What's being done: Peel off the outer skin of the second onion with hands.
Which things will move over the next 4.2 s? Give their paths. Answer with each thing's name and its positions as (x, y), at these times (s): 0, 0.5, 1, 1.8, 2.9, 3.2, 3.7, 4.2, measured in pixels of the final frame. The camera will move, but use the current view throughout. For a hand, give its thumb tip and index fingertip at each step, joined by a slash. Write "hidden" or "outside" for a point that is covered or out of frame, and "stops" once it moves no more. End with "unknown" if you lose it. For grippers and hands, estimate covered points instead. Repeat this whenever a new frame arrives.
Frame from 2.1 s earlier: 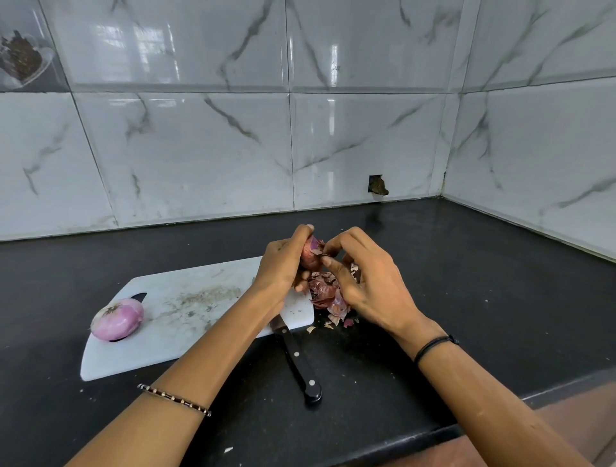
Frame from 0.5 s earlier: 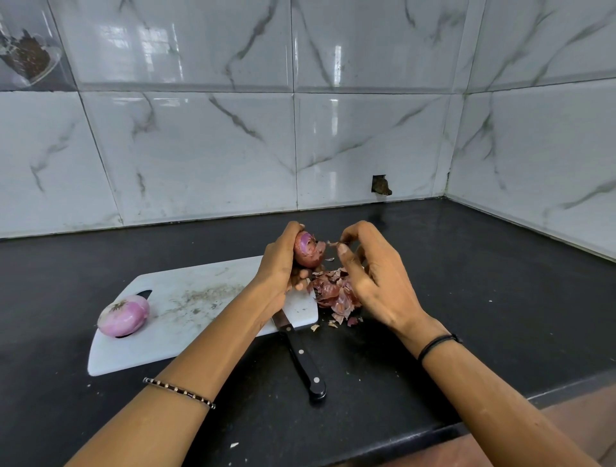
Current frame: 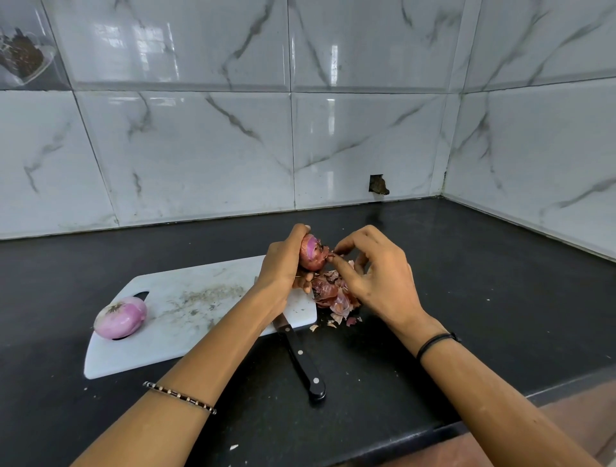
small red onion: (312, 252) (312, 250) (325, 246) (307, 242) (313, 243) (316, 245) (315, 244) (319, 249)
left hand: (308, 227)/(319, 253) (307, 225)/(325, 251) (332, 218)/(341, 245) (304, 210)/(318, 242) (314, 203)/(328, 251) (317, 207)/(337, 238) (314, 206)/(330, 238) (321, 210)/(340, 237)
right hand: (331, 256)/(336, 253) (317, 269)/(323, 254) (332, 258)/(339, 247) (340, 251)/(354, 260) (335, 245)/(336, 225) (330, 249)/(328, 230) (332, 255)/(336, 255) (312, 268)/(325, 236)

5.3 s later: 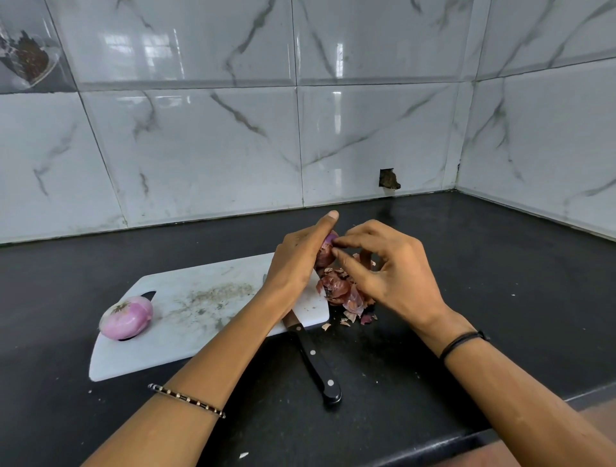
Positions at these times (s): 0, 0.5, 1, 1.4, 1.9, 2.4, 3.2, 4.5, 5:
left hand: (333, 206)/(344, 242) (331, 212)/(342, 253) (322, 211)/(330, 252) (321, 208)/(333, 250) (328, 210)/(335, 248) (313, 209)/(331, 248) (326, 207)/(335, 230) (339, 211)/(337, 240) (330, 208)/(336, 241)
right hand: (337, 250)/(334, 240) (332, 264)/(341, 255) (347, 250)/(353, 253) (347, 244)/(345, 234) (337, 254)/(341, 250) (351, 251)/(349, 252) (352, 240)/(350, 229) (343, 246)/(347, 244) (342, 245)/(347, 232)

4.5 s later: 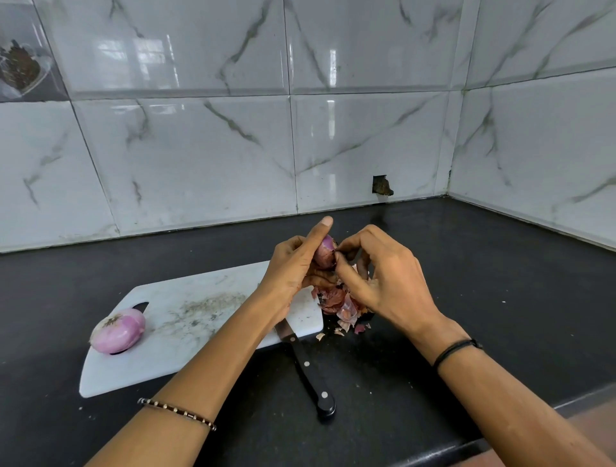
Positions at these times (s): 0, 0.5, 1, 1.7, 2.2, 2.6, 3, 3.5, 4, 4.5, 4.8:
left hand: (332, 220)/(330, 248) (323, 217)/(330, 249) (338, 220)/(324, 248) (338, 225)/(322, 247) (331, 218)/(321, 244) (340, 218)/(328, 248) (343, 224)/(320, 243) (335, 221)/(348, 250) (348, 230)/(345, 251) (326, 217)/(330, 239) (324, 218)/(324, 246)
right hand: (337, 256)/(340, 253) (335, 254)/(341, 241) (337, 259)/(344, 256) (333, 270)/(342, 265) (329, 257)/(338, 249) (333, 261)/(338, 260) (334, 261)/(336, 263) (345, 246)/(344, 253) (370, 231)/(360, 242) (363, 235)/(351, 253) (340, 253)/(343, 248)

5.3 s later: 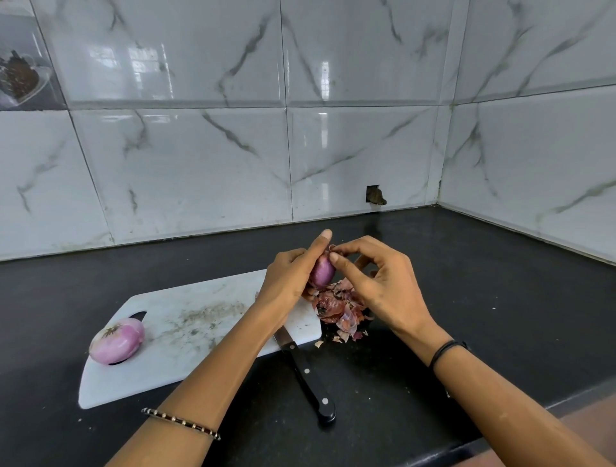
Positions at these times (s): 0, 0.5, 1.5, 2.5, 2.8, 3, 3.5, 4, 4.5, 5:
small red onion: (322, 269) (333, 260) (320, 259) (323, 256) (328, 254) (331, 254) (330, 252) (327, 253) (329, 259) (331, 259)
left hand: (330, 228)/(333, 261) (349, 263)/(339, 256) (320, 258)/(332, 245) (327, 256)/(331, 250) (337, 261)/(331, 245) (341, 267)/(334, 242) (345, 271)/(330, 230) (337, 271)/(327, 231) (342, 277)/(329, 237) (341, 281)/(332, 239)
right hand: (335, 256)/(332, 253) (348, 247)/(345, 242) (366, 254)/(372, 252) (355, 249)/(356, 251) (357, 241)/(353, 242) (355, 242)/(351, 242) (350, 251)/(347, 245) (337, 260)/(343, 250) (345, 257)/(346, 252) (346, 261)/(347, 258)

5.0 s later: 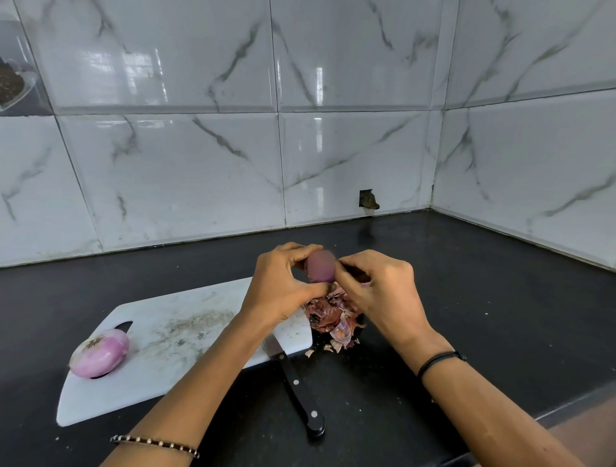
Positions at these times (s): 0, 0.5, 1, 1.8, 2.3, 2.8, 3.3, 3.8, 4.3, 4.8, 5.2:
right hand: (337, 267)/(338, 265) (336, 266)/(337, 264) (332, 270)/(336, 269) (338, 270)/(334, 256) (337, 275)/(342, 269) (334, 266)/(334, 258) (335, 264)/(337, 263) (336, 272)/(339, 279) (331, 276)/(328, 266) (320, 288)/(340, 279) (339, 272)/(339, 265)

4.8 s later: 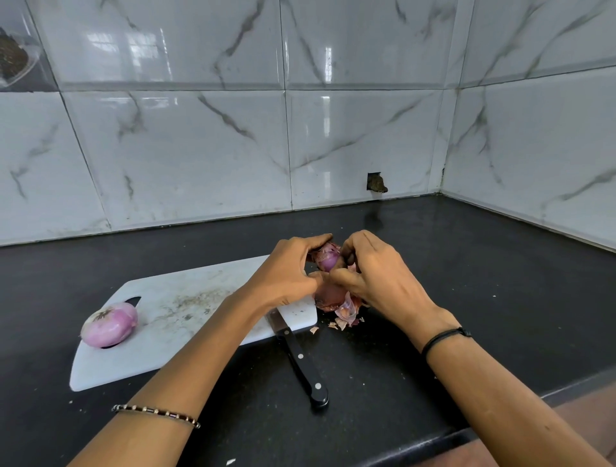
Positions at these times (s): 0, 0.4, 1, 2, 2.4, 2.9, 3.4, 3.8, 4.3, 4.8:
small red onion: (328, 257) (326, 247) (325, 251) (326, 239) (322, 246) (322, 250) (323, 252) stops
left hand: (330, 276)/(329, 232) (337, 268)/(328, 224) (320, 272)/(330, 226) (316, 223)/(335, 224) (323, 221)/(339, 234) (327, 227)/(345, 239) (326, 227)/(347, 241) (329, 231)/(348, 245) (326, 231)/(345, 241) (329, 232)/(341, 250)
right hand: (326, 267)/(347, 258) (345, 251)/(345, 244) (331, 266)/(344, 259) (318, 260)/(329, 226) (311, 267)/(331, 242) (307, 278)/(333, 243) (305, 281)/(331, 237) (304, 284)/(331, 240) (303, 285)/(334, 246) (303, 285)/(338, 245)

